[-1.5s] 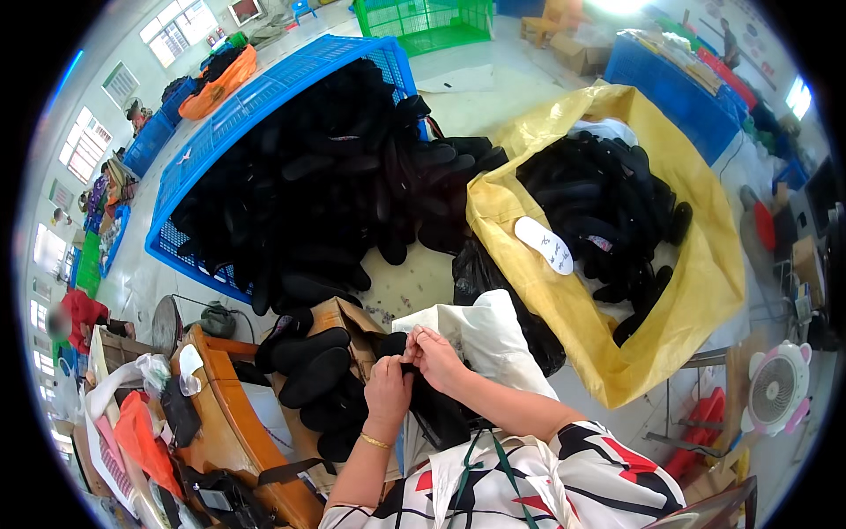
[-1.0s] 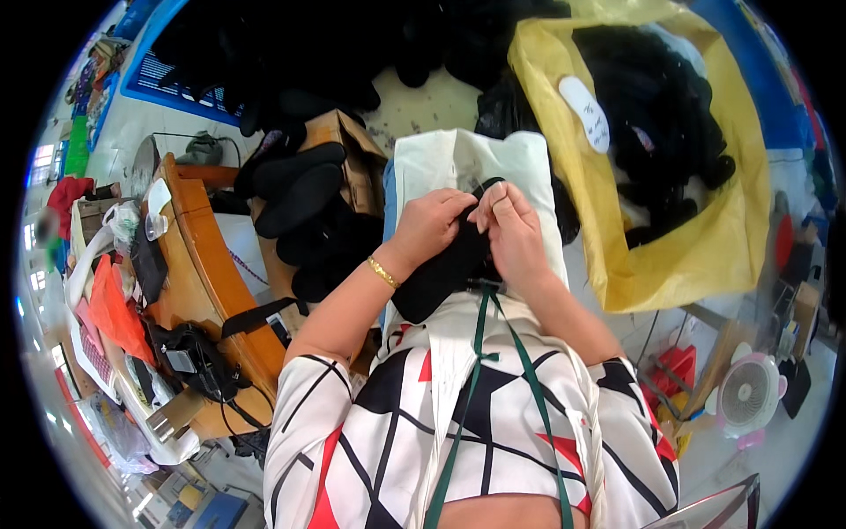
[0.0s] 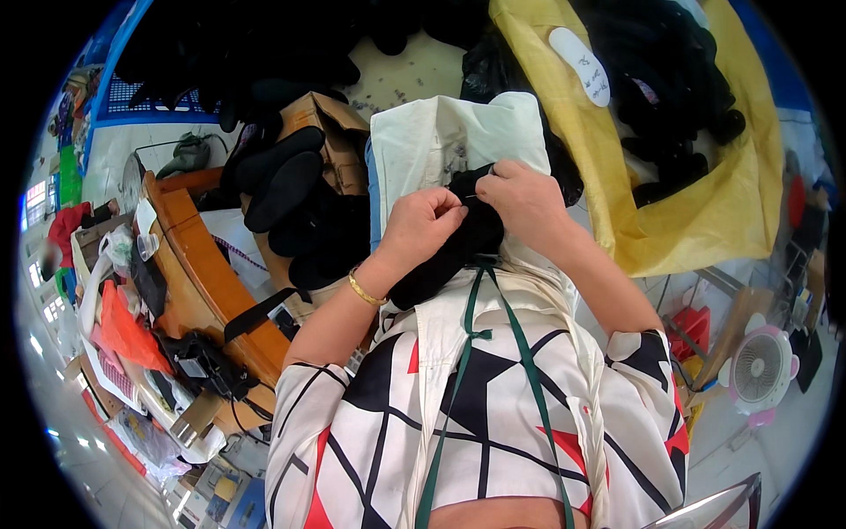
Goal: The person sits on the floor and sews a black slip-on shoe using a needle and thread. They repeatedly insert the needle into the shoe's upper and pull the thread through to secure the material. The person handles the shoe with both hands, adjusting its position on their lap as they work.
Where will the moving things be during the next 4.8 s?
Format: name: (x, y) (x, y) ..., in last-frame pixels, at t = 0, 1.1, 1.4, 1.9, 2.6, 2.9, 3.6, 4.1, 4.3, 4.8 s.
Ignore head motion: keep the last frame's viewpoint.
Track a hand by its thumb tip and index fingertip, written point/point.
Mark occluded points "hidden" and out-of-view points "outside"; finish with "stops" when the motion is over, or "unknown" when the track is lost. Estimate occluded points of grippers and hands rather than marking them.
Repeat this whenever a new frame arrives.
metal thread snips with green ribbon: (484, 261) (484, 261) (484, 261) (484, 261) (484, 261) (484, 261) (484, 261) (484, 261) (484, 260) (503, 209)
sewing needle with black thread: (471, 196) (510, 158) (501, 166) (485, 181) (467, 199) (474, 189) (490, 163) (471, 176) (465, 180) (467, 185)
left hand: (461, 211)/(454, 215) (464, 201)/(443, 206) (468, 200)/(448, 196) (485, 212)/(467, 224) (465, 196)/(464, 203) (465, 200)/(463, 207) (472, 202)/(467, 199) (465, 188)/(458, 188) (465, 183)/(462, 183) (468, 185)/(468, 187)
right hand: (491, 196)/(488, 193) (510, 164)/(514, 162) (509, 173)/(510, 176) (479, 327)/(468, 318) (481, 202)/(480, 200) (477, 187)/(477, 183) (496, 169)/(498, 167) (520, 182)/(535, 180) (475, 268)/(497, 258) (505, 226)/(513, 214)

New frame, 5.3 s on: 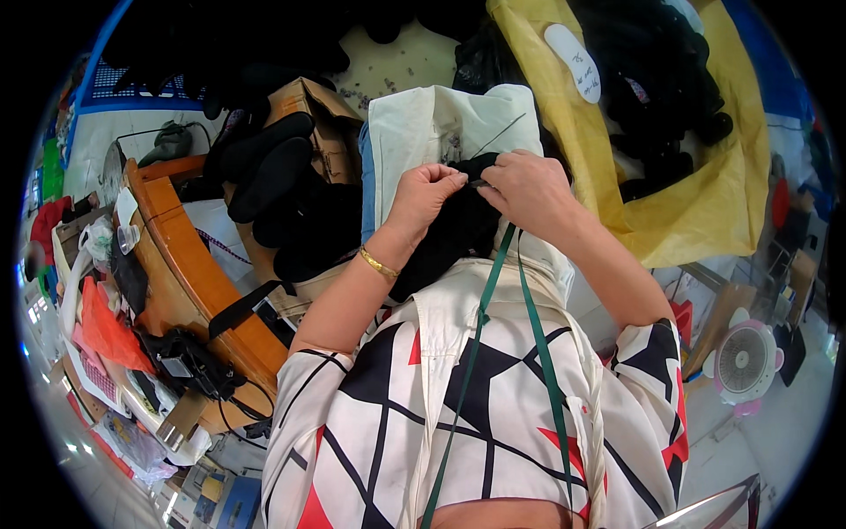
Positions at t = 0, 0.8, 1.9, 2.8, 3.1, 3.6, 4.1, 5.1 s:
black slip-on shoe: (449, 227) (449, 225) (456, 185) hidden hidden hidden hidden hidden
metal thread snips with green ribbon: (484, 184) (475, 205) (502, 237) stops
left hand: (464, 177)/(464, 178) (463, 175)/(463, 176) (469, 225)/(463, 198) (350, 245)/(353, 255) (367, 255)/(380, 259) (381, 193)/(398, 207) (372, 224)/(396, 233) (429, 199)/(415, 196)
right hand: (486, 191)/(498, 186) (478, 214)/(488, 204) (509, 171)/(516, 151) (635, 169)/(617, 176) (541, 228)/(542, 239) (508, 216)/(511, 226) (512, 196)/(517, 204) (550, 162)/(543, 161)

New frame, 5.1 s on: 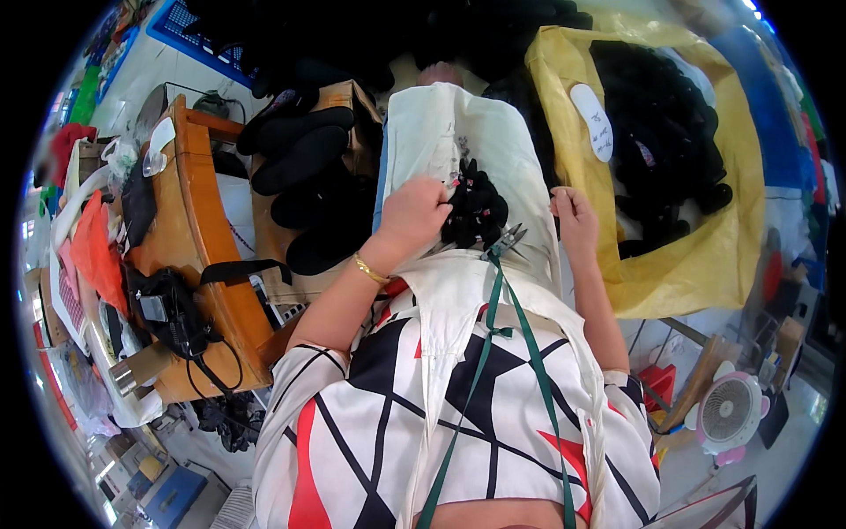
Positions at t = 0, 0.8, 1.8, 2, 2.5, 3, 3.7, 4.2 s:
sewing needle with black thread: hidden hidden hidden hidden hidden (473, 238) (470, 249) (468, 260)
small black fabric bow: hidden (464, 184) (456, 183) (447, 185) (458, 214) (473, 254) (474, 264) (473, 273)
left hand: (448, 205)/(436, 200) (447, 193)/(453, 206) (458, 200)/(466, 198) (446, 197)/(456, 200) (454, 223)/(457, 218) (454, 258)/(466, 238) (452, 264)/(465, 245) (457, 273)/(466, 253)
right hand: (560, 193)/(554, 193) (477, 194)/(479, 192) (465, 206)/(472, 196) (468, 213)/(473, 198) (484, 198)/(477, 200) (493, 251)/(485, 245) (489, 256)/(477, 251) (477, 264)/(474, 267)

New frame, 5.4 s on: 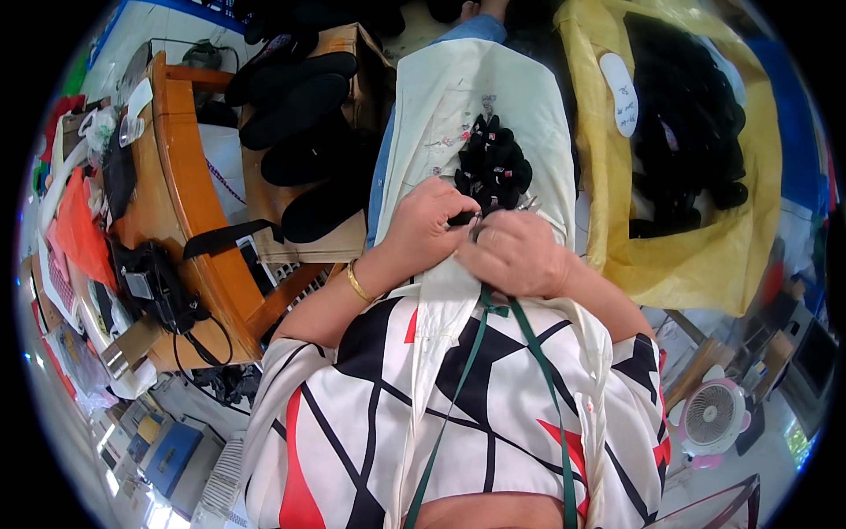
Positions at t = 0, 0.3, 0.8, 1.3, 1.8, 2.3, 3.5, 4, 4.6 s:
black slip-on shoe: (295, 111) (295, 111) (295, 111) (295, 117) (309, 99) (437, 166) (440, 160) stops
small black fabric bow: (467, 220) (467, 218) (468, 194) (479, 177) (510, 146) (531, 152) hidden hidden hidden
left hand: (469, 227)/(472, 211) (473, 224)/(472, 211) (460, 206)/(456, 196) (304, 111)/(287, 86) (316, 122)/(295, 102) (472, 202)/(455, 182) (452, 160)/(446, 155) (459, 162)/(451, 160) (453, 158)/(447, 159)
right hand: (482, 266)/(472, 254) (517, 190)/(508, 196) (477, 204)/(477, 186) (467, 184)/(474, 174) (495, 144)/(492, 142) (533, 147)/(518, 144) (478, 179)/(475, 178) stops

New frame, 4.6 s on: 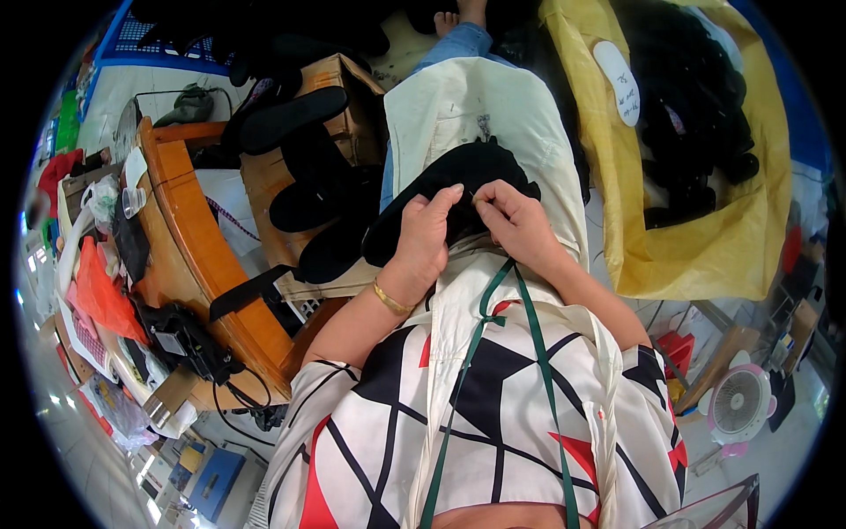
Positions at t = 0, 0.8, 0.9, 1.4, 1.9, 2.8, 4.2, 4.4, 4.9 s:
black slip-on shoe: (443, 188) (422, 173) (429, 152) (493, 172) (496, 168) (486, 161) (481, 158) (478, 160) (468, 186)
sewing needle with black thread: (473, 201) (488, 189) (498, 185) (543, 171) (582, 161) (477, 199) hidden hidden hidden
small black fabric bow: hidden hidden hidden (471, 175) (466, 181) (464, 197) (497, 200) (492, 197) (492, 218)
left hand: (457, 189)/(451, 190) (475, 210)/(475, 206) (470, 211)/(467, 204) (485, 184)/(483, 181) (468, 191)/(467, 189) (454, 190)/(469, 190) (488, 211)/(488, 204) (484, 206)/(485, 202) (483, 231)/(480, 222)
right hand: (481, 207)/(482, 204) (493, 195)/(498, 185) (492, 207)/(498, 197) (541, 169)/(533, 177) (592, 161)/(586, 158) (494, 207)/(491, 202) (501, 221)/(493, 193) (515, 183)/(501, 164) (487, 199)/(488, 199)

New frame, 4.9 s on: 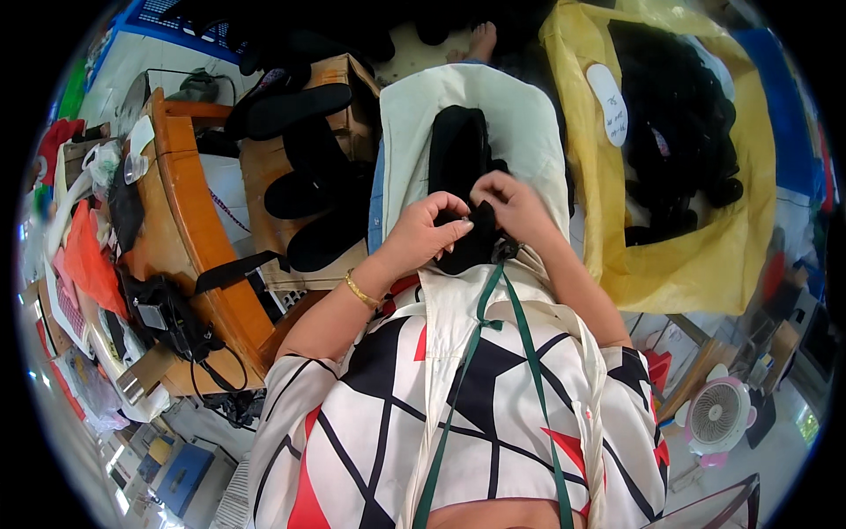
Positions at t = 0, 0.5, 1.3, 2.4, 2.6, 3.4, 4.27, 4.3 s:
sewing needle with black thread: hidden (460, 217) hidden (467, 226) (463, 226) (445, 219) (458, 174) (461, 174)
small black fabric bow: (478, 217) (450, 221) hidden (470, 236) (469, 236) (456, 233) (446, 224) (446, 223)
left hand: (470, 226)/(467, 218) (465, 226)/(462, 216) (454, 248)/(463, 233) (453, 249)/(459, 235) (454, 249)/(459, 233) (439, 241)/(450, 223) (439, 233)/(440, 221) (439, 231)/(440, 220)
right hand: (475, 200)/(476, 201) (464, 216)/(471, 211) (537, 187)/(529, 184) (481, 221)/(476, 219) (476, 222)/(473, 218) (445, 214)/(448, 215) (460, 153)/(456, 168) (462, 156)/(457, 171)

